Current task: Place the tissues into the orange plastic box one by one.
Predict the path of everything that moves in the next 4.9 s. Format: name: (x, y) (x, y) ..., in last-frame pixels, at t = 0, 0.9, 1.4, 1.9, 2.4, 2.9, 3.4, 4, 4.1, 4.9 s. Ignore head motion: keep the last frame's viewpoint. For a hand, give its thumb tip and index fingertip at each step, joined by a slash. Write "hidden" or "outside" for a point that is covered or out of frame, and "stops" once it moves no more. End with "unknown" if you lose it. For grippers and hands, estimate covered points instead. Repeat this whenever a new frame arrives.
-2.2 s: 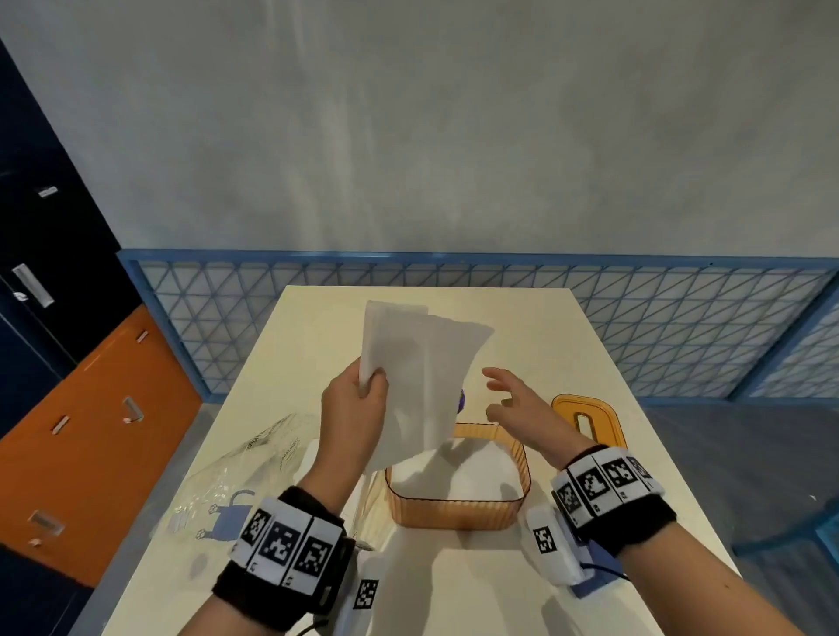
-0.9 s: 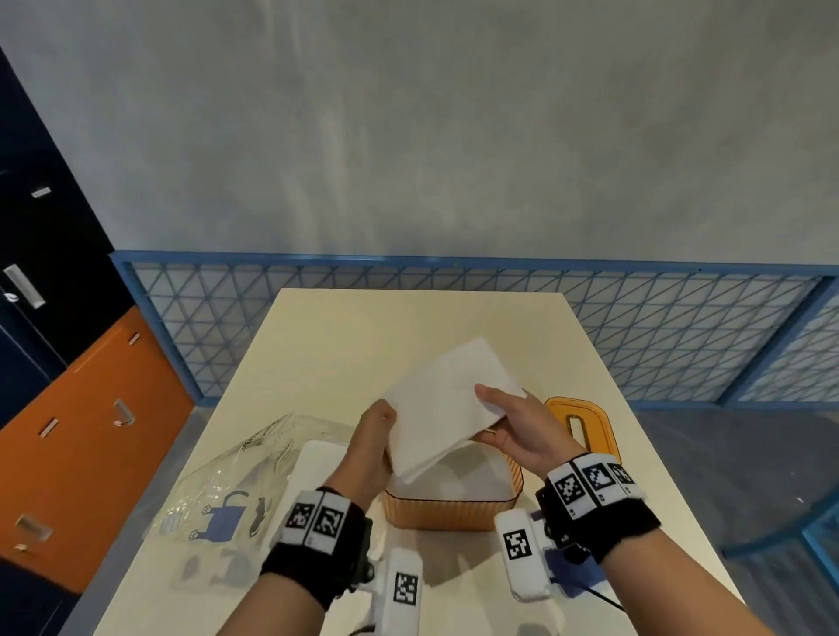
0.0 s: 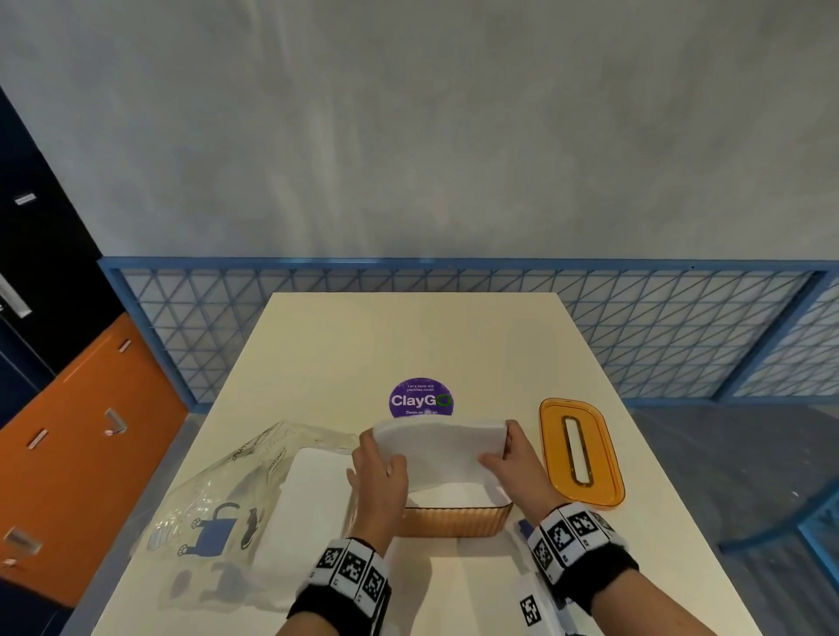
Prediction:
white folded tissue: (442, 452) (445, 468) (443, 476) (443, 480) (446, 495) stops
white folded tissue: (305, 509) (305, 509) (305, 509) (305, 509) (305, 509) (312, 502) (310, 500) (309, 497) (309, 497) (325, 461)
left hand: (396, 453)/(385, 431) (388, 454)/(392, 458) (402, 487)/(423, 454) (407, 467)/(414, 437) (356, 501)/(319, 488) (322, 507)/(321, 490) (352, 490)/(324, 487) (331, 487)/(322, 486) (328, 489)/(323, 486) (325, 445)/(328, 430)
right hand: (482, 457)/(484, 429) (494, 454)/(492, 439) (481, 497)/(454, 454) (476, 473)/(463, 446) (504, 442)/(499, 437) (504, 443)/(499, 445) (503, 444)/(500, 446) (504, 444)/(500, 445) (505, 444)/(500, 445) (482, 391)/(474, 410)

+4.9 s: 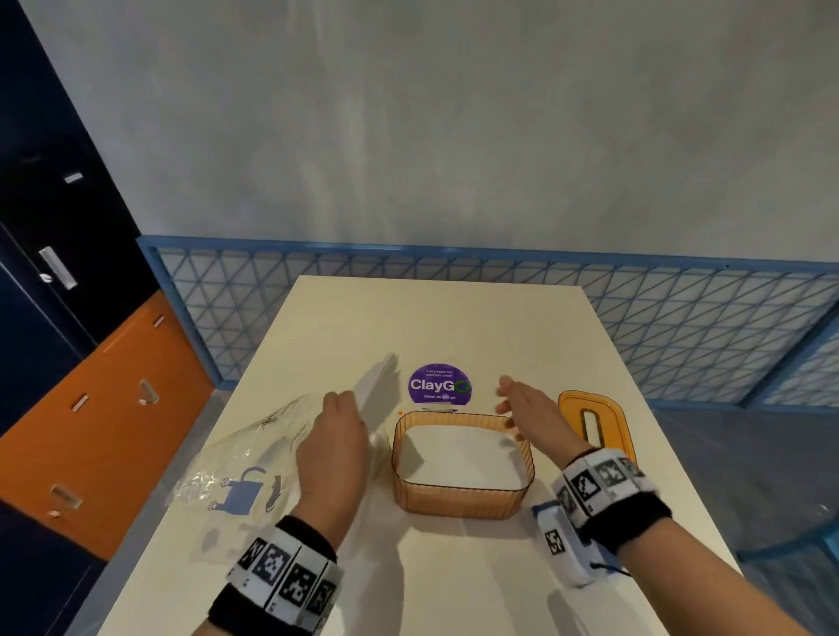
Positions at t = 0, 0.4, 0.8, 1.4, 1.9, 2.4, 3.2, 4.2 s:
white folded tissue: (370, 391) (450, 369) (446, 383) (462, 404) (466, 431) (472, 431) (471, 449) (466, 452)
left hand: (348, 417)/(350, 404) (447, 434)/(444, 372) (395, 394)/(385, 353) (403, 389)/(414, 387) (415, 426)/(421, 410) (417, 415)/(415, 419) (433, 446)/(444, 402) (371, 410)/(371, 393)
right hand: (501, 375)/(493, 395) (464, 367)/(453, 349) (490, 381)/(482, 360) (488, 417)/(511, 358) (503, 430)/(498, 406) (508, 423)/(510, 407) (493, 439)/(483, 400) (517, 420)/(514, 395)

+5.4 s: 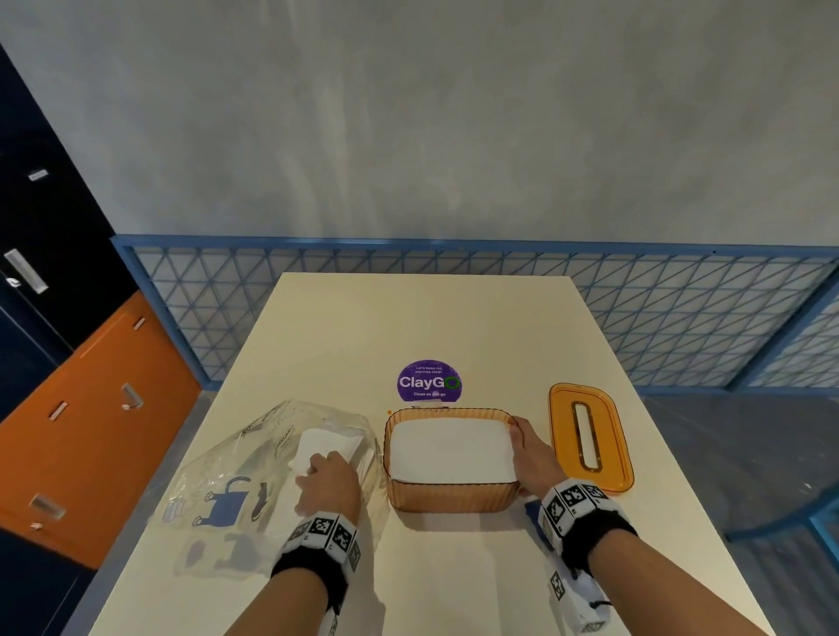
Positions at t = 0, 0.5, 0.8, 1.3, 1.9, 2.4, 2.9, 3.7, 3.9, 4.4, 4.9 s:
white folded tissue: (321, 462) (320, 462) (317, 454) (329, 405) (450, 394) (448, 426) (454, 424) (455, 448) stops
left hand: (343, 470)/(331, 465) (340, 488)/(330, 463) (334, 469)/(328, 453) (313, 425)/(316, 427) (402, 401)/(376, 364) (393, 410)/(398, 390) (404, 405)/(403, 404) (419, 425)/(411, 385) (416, 468)/(429, 421) (391, 457)/(425, 422) (361, 425)/(371, 406)
right hand: (514, 421)/(509, 419) (513, 422)/(509, 419) (513, 420)/(509, 418) (508, 395)/(505, 391) (469, 381)/(454, 363) (485, 423)/(478, 401) (492, 414)/(485, 398) (497, 432)/(499, 408) (485, 451)/(470, 398) (495, 466)/(467, 426) (502, 418)/(493, 401)

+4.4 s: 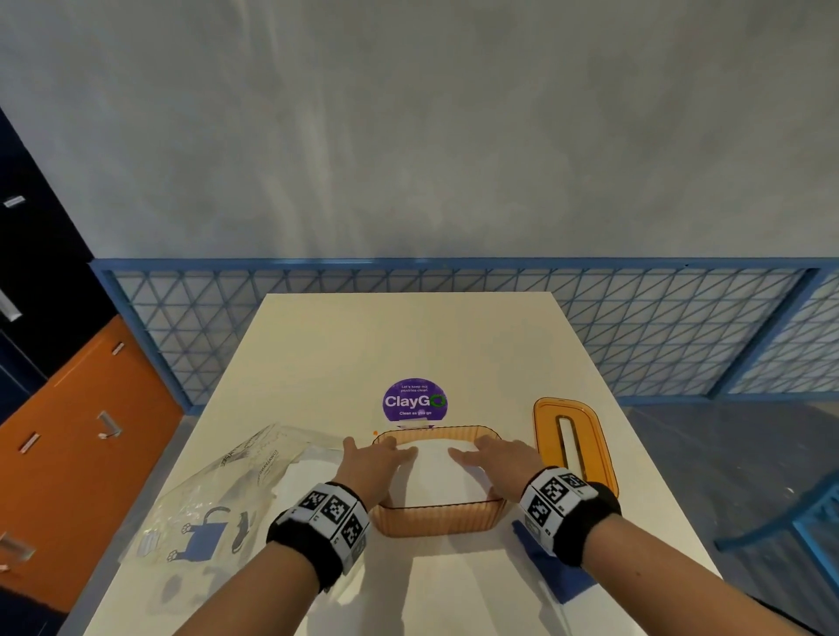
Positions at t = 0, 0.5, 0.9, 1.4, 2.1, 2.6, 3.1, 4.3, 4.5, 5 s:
white folded tissue: (299, 483) (299, 483) (299, 483) (299, 491) (298, 491) (303, 489) (307, 485) (289, 472) (283, 467) (300, 421)
left hand: (376, 480)/(410, 442) (345, 448)/(355, 428) (346, 505)/(316, 490) (326, 506)/(321, 495) (345, 504)/(322, 492) (347, 502)/(320, 491) (331, 531)/(318, 492) (296, 487)/(295, 489) (296, 472)/(294, 483) (340, 464)/(335, 446)
right hand: (481, 484)/(452, 445) (486, 435)/(477, 419) (496, 433)/(487, 428) (494, 435)/(488, 431) (495, 435)/(488, 433) (494, 434)/(487, 432) (496, 435)/(488, 432) (496, 434)/(489, 431) (496, 434)/(489, 431) (465, 396)/(456, 400)

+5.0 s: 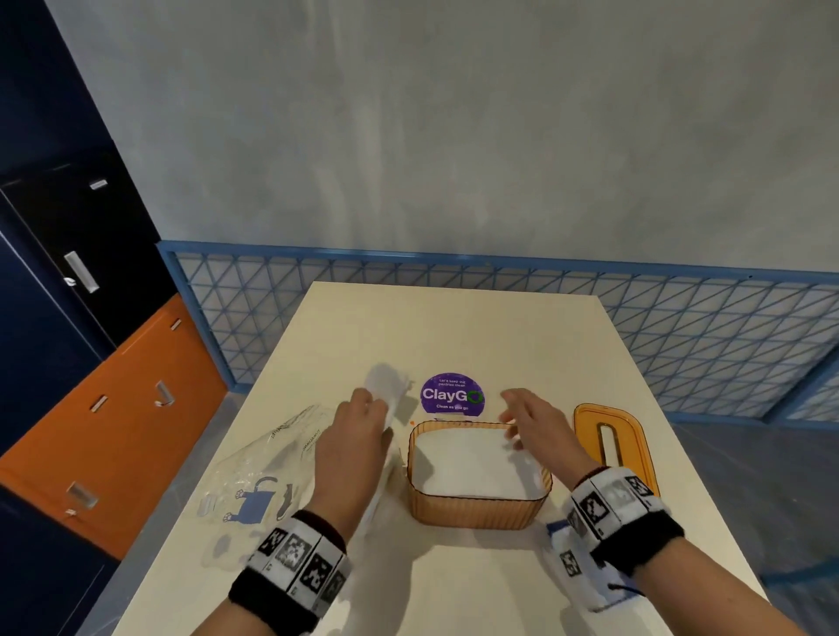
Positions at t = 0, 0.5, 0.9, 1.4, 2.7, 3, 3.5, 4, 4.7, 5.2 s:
white folded tissue: (381, 393) (465, 410) (459, 405) (469, 410) (489, 405) (493, 433) (488, 422) (491, 414) (489, 433) (485, 461)
left hand: (382, 448)/(379, 430) (449, 470)/(464, 437) (390, 389)/(410, 388) (431, 401)/(444, 397) (449, 406)/(452, 382) (461, 437)/(454, 408) (457, 405)/(448, 389) (464, 402)/(457, 387) (447, 414)/(449, 408) (444, 437)/(434, 407)
right hand: (509, 393)/(498, 397) (462, 408)/(458, 402) (490, 390)/(485, 373) (503, 385)/(491, 379) (529, 408)/(526, 389) (525, 442)/(526, 409) (529, 409)/(520, 410) (534, 407)/(527, 391) (536, 426)/(525, 426) (529, 453)/(538, 448)

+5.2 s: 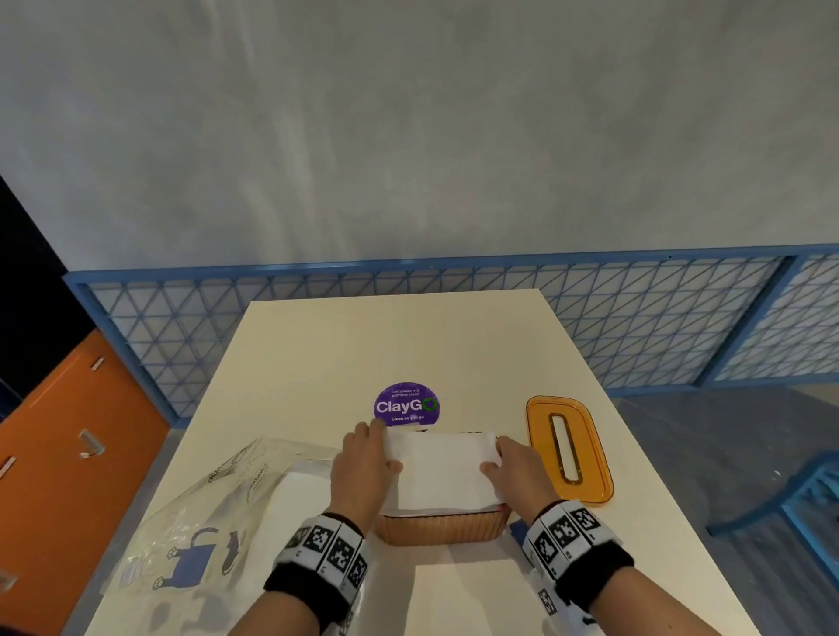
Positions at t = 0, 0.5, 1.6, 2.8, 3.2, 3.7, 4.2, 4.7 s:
white folded tissue: (442, 472) (446, 474) (442, 484) (437, 485) (438, 484) (442, 483) (440, 487) (438, 489)
left hand: (398, 455)/(385, 424) (404, 505)/(426, 460) (391, 506)/(429, 452) (411, 475)/(388, 440) (409, 485)/(406, 444) (423, 501)/(416, 440) (412, 490)/(412, 471) (387, 511)/(417, 442)
right hand: (485, 458)/(493, 450) (492, 456)/(491, 423) (498, 501)/(451, 450) (477, 501)/(456, 456) (466, 480)/(464, 432) (465, 489)/(455, 429) (465, 486)/(461, 438) (477, 506)/(461, 445)

